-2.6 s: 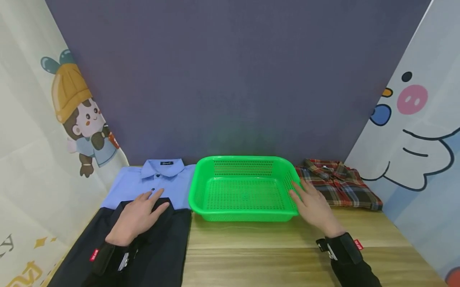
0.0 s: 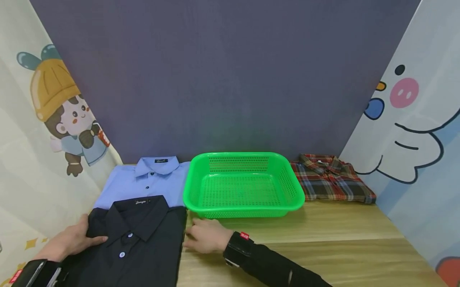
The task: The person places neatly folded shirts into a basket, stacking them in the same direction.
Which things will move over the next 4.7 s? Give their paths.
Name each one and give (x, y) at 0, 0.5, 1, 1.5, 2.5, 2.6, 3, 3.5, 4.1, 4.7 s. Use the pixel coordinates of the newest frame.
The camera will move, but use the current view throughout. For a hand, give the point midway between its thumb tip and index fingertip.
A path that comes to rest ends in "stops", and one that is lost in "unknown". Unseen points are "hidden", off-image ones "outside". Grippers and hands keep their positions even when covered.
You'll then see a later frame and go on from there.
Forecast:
folded black shirt: (127, 246) (127, 245) (127, 245) (122, 234) (157, 196) (161, 194) (179, 185) (196, 179) (218, 176) (228, 175)
right hand: (185, 244) (172, 238) (158, 242) (153, 232) (195, 187) (203, 181) (224, 172) (240, 167) (259, 167) (265, 168)

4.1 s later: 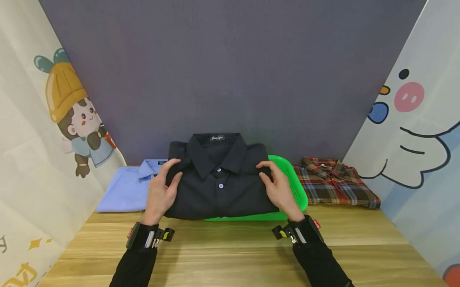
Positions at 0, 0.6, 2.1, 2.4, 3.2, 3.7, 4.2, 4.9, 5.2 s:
folded black shirt: (220, 179) (231, 178) (246, 176) (246, 179) (246, 183) stops
left hand: (181, 167) (197, 168) (214, 174) (216, 177) (217, 184) (219, 185) stops

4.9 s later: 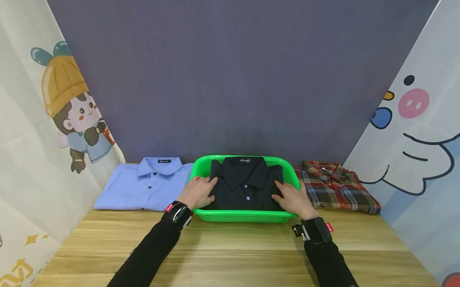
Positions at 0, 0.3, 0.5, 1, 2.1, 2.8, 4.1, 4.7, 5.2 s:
left hand: (217, 189) (217, 189) (217, 190) (214, 191) (198, 191) (187, 190) (154, 203) (151, 206) (115, 196)
right hand: (276, 190) (277, 190) (277, 191) (278, 194) (276, 191) (253, 195) (170, 230) (171, 229) (172, 222)

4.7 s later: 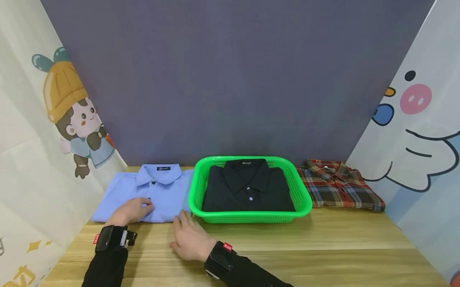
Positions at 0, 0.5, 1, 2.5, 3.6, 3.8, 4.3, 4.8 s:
folded light blue shirt: (147, 195) (146, 195) (147, 196) (144, 204) (146, 186) (149, 184) (166, 180) (177, 178)
left hand: (153, 209) (117, 200) (111, 202) (112, 203) (107, 181) (109, 176) (131, 175) (142, 172)
right hand: (173, 232) (174, 225) (178, 216) (165, 212) (171, 184) (177, 182) (196, 179) (210, 178)

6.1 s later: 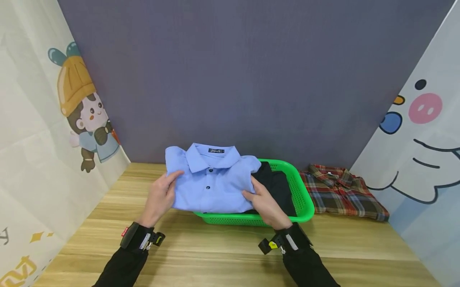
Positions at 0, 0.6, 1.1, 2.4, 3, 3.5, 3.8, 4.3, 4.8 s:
folded light blue shirt: (211, 181) (223, 180) (234, 176) (248, 185) stops
left hand: (180, 177) (193, 177) (209, 181) (225, 188) (226, 191) (216, 184) (217, 189) (217, 193) (216, 195)
right hand: (245, 181) (258, 179) (271, 175) (285, 182) (291, 189) (292, 189) (289, 192) (289, 196) (291, 199)

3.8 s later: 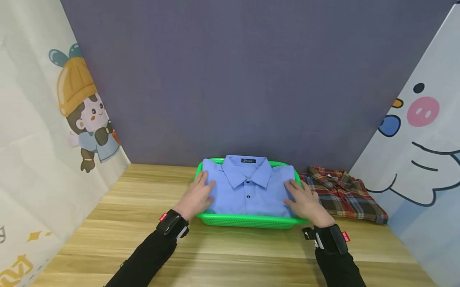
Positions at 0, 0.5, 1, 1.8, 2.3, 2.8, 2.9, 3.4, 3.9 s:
left hand: (216, 191) (216, 194) (216, 196) (218, 192) (232, 195) (263, 203) (270, 207) (294, 223) (329, 246)
right hand: (288, 193) (288, 198) (290, 201) (296, 193) (312, 192) (335, 199) (335, 199) (329, 207) (334, 206)

